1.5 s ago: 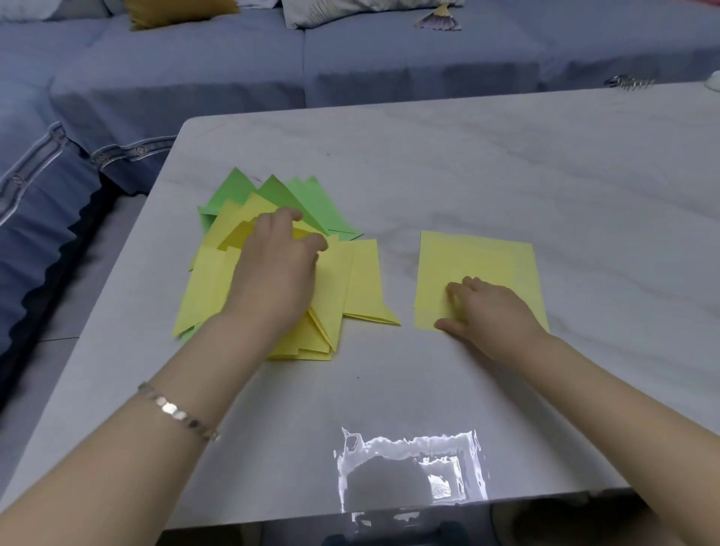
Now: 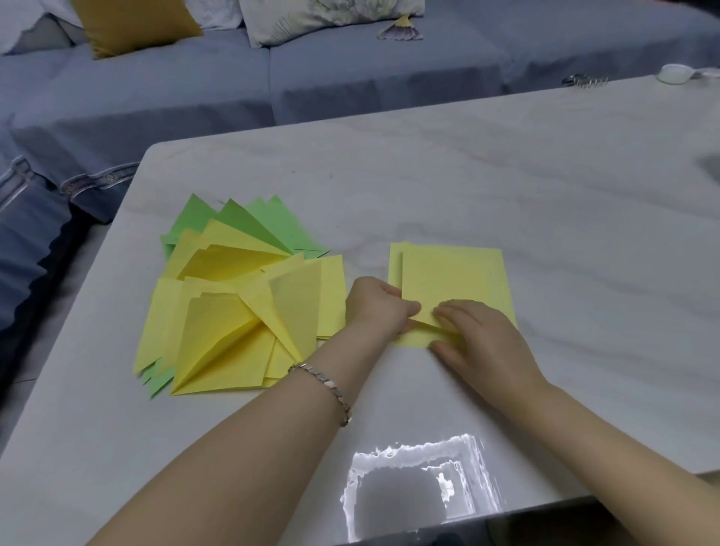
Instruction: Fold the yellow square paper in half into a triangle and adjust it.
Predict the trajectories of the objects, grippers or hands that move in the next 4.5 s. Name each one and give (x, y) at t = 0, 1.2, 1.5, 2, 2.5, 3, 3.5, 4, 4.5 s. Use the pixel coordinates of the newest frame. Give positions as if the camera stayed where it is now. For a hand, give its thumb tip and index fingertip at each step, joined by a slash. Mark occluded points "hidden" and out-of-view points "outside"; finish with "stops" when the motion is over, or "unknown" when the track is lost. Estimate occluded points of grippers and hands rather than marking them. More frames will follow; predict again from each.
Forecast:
yellow paper sheet: (452, 287) (445, 312) (394, 338) (355, 380) (380, 392) (395, 405) (390, 403) (394, 408) (393, 410)
yellow paper sheet: hidden (429, 358) (373, 336) stops
left hand: (422, 305)/(403, 294) (402, 334)/(382, 361) (334, 299)/(340, 321) (336, 392)/(348, 363) (370, 359)/(375, 372) (386, 362)/(391, 322) (377, 356)/(383, 351) (393, 368)/(395, 349) (387, 372)/(397, 355)
right hand: (438, 347)/(439, 319) (488, 317)/(478, 309) (432, 350)/(430, 348) (386, 408)/(380, 403) (393, 372)/(400, 382) (395, 370)/(405, 354) (400, 356)/(399, 359) (401, 354)/(401, 352) (398, 359)/(393, 357)

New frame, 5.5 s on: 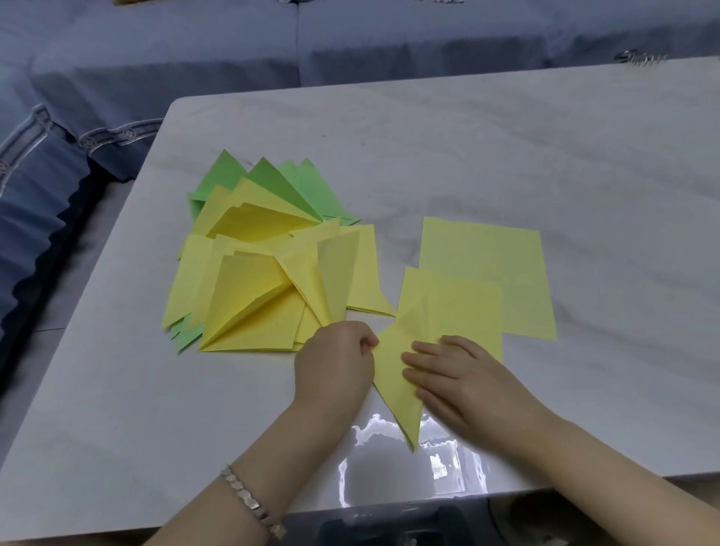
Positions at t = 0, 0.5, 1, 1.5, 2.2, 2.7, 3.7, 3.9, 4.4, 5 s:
yellow paper sheet: (402, 369) (404, 365) (406, 371) (343, 302) (346, 308) stops
yellow paper sheet: (456, 312) (456, 312) (456, 312) (446, 324) (454, 352) (414, 348) (451, 357) (455, 359) (459, 357) (451, 360)
left hand: (357, 333)/(376, 327) (357, 336)/(376, 324) (356, 336)/(373, 320) (293, 285)/(316, 259) (415, 339)/(422, 332) (369, 326)/(373, 316) (432, 336)/(443, 301) (433, 337)/(442, 311) (438, 336)/(447, 316) (427, 333)/(431, 317)
right hand: (415, 376)/(406, 376) (427, 328)/(433, 317) (403, 455)/(424, 321) (440, 324)/(454, 260) (467, 345)/(464, 318) (438, 385)/(428, 368) (457, 319)/(460, 336) (457, 322)/(461, 328) (461, 317)/(471, 322) (455, 318)/(461, 310)

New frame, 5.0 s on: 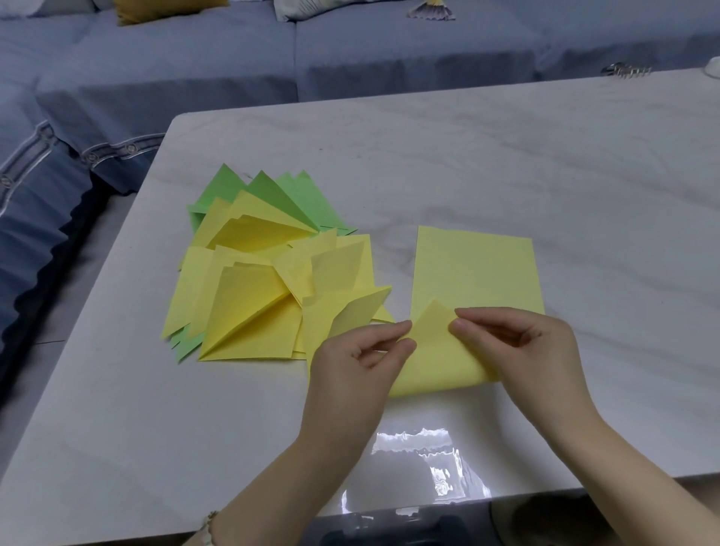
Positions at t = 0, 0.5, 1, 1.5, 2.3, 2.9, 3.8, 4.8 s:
yellow paper sheet: (436, 360) (431, 371) (423, 373) (420, 379) (418, 359) (420, 360) (419, 371) (327, 358)
yellow paper sheet: (477, 278) (477, 278) (477, 278) (477, 278) (477, 278) (477, 278) (477, 278) (469, 300)
left hand: (421, 339)/(423, 322) (423, 334)/(428, 310) (418, 331)/(422, 317) (420, 330)/(427, 318) (382, 341)/(386, 348) (381, 332)/(386, 335) (379, 328)/(385, 331) (419, 367)/(444, 290)
right hand: (448, 323)/(452, 315) (435, 333)/(437, 326) (428, 336)/(430, 326) (428, 341)/(425, 331) (427, 367)/(421, 373) (443, 321)/(440, 324) (423, 458)/(428, 327) (488, 347)/(467, 343)

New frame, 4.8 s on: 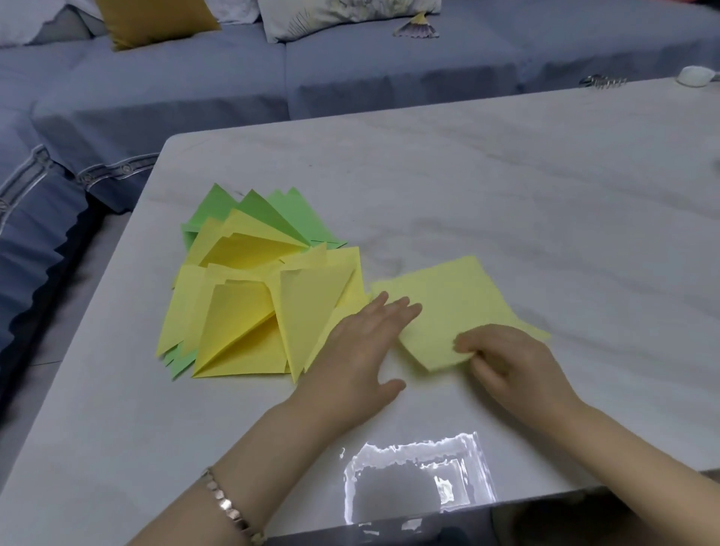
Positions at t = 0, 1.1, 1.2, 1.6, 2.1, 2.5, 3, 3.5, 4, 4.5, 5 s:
yellow paper sheet: (452, 310) (448, 369) (449, 369) (452, 365) (451, 370) (448, 372) (449, 373) (447, 375) (442, 375) (447, 376) (457, 376)
left hand: (407, 376)/(428, 300) (410, 384)/(427, 349) (407, 380)/(424, 360) (448, 399)/(442, 378) (447, 400)/(440, 374) (444, 396)/(436, 372) (441, 397)/(433, 373) (436, 421)/(449, 404) (391, 460)/(429, 456) (457, 400)/(429, 351) (463, 445)/(440, 341)
right hand: (474, 354)/(453, 351) (457, 321)/(459, 329) (455, 318)/(457, 325) (445, 330)/(451, 333) (443, 327)/(450, 328) (443, 324)/(450, 325) (447, 324)/(454, 324) (450, 320)/(457, 316) (451, 319)/(455, 316) (455, 331)/(446, 325) (504, 378)/(498, 356)

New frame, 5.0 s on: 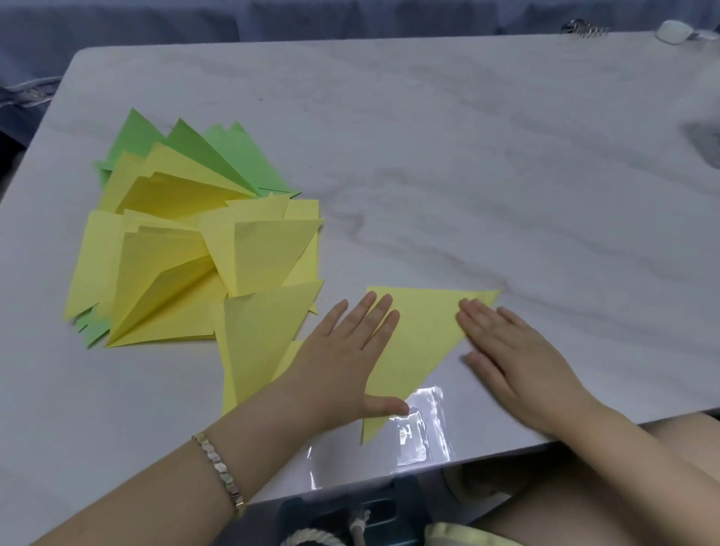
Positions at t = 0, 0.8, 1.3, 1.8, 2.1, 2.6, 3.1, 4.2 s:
yellow paper sheet: (262, 334) (262, 334) (262, 334) (262, 334) (262, 334) (262, 334) (262, 334) (413, 272)
yellow paper sheet: (414, 340) (408, 336) (406, 371) (424, 294) (408, 272) (407, 271) (402, 278) (404, 340)
left hand: (416, 410)/(399, 302) (409, 329)/(398, 249) (387, 320)/(385, 309) (409, 292)/(415, 266) (428, 311)/(409, 289) (438, 348)/(405, 257) (422, 371)/(388, 258) (418, 267)/(407, 239)
right hand: (462, 341)/(458, 318) (460, 308)/(464, 296) (469, 300)/(496, 274) (436, 236)/(465, 191) (436, 227)/(440, 201) (424, 259)/(418, 228) (396, 309)/(415, 233) (424, 310)/(413, 300)

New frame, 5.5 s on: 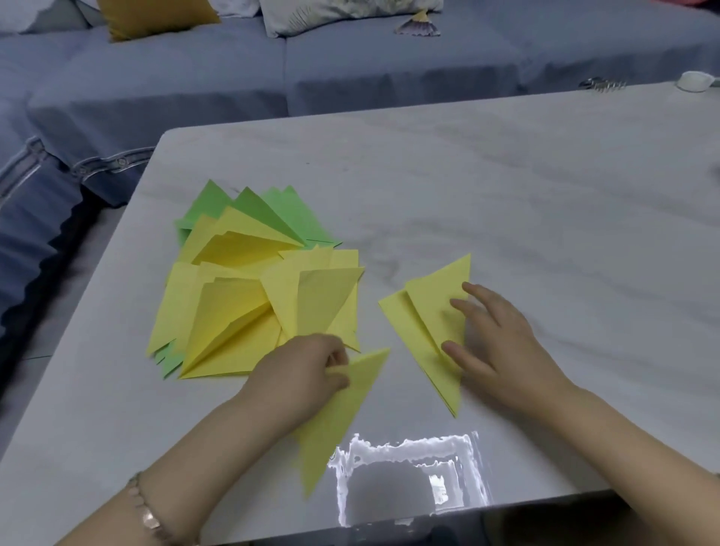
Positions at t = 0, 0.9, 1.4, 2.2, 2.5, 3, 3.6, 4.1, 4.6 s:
yellow paper sheet: (335, 408) (438, 327) (437, 329) (444, 384) (444, 384) hidden hidden hidden hidden
yellow folded paper triangle: (322, 298) (322, 298) (327, 306) (443, 308) (439, 307) (440, 309) (433, 308) (464, 280) hidden
yellow folded paper triangle: (281, 286) (281, 286) (281, 286) (281, 286) (281, 286) (281, 286) (302, 272) (447, 278) (434, 309)
left hand: (352, 367)/(348, 366) (428, 355)/(419, 340) (420, 330)/(404, 289) (426, 337)/(432, 324) (440, 345)/(427, 339) (425, 329)/(425, 301) (299, 270)/(293, 247) (430, 268)/(421, 240) (421, 325)/(418, 315)
right hand: (442, 340)/(448, 302) (442, 305)/(442, 273) (430, 382)/(446, 286) (449, 335)/(440, 333) (446, 299)/(451, 265) (435, 369)/(455, 352) (428, 364)/(422, 317) (446, 337)/(429, 320) (432, 313)/(430, 289)

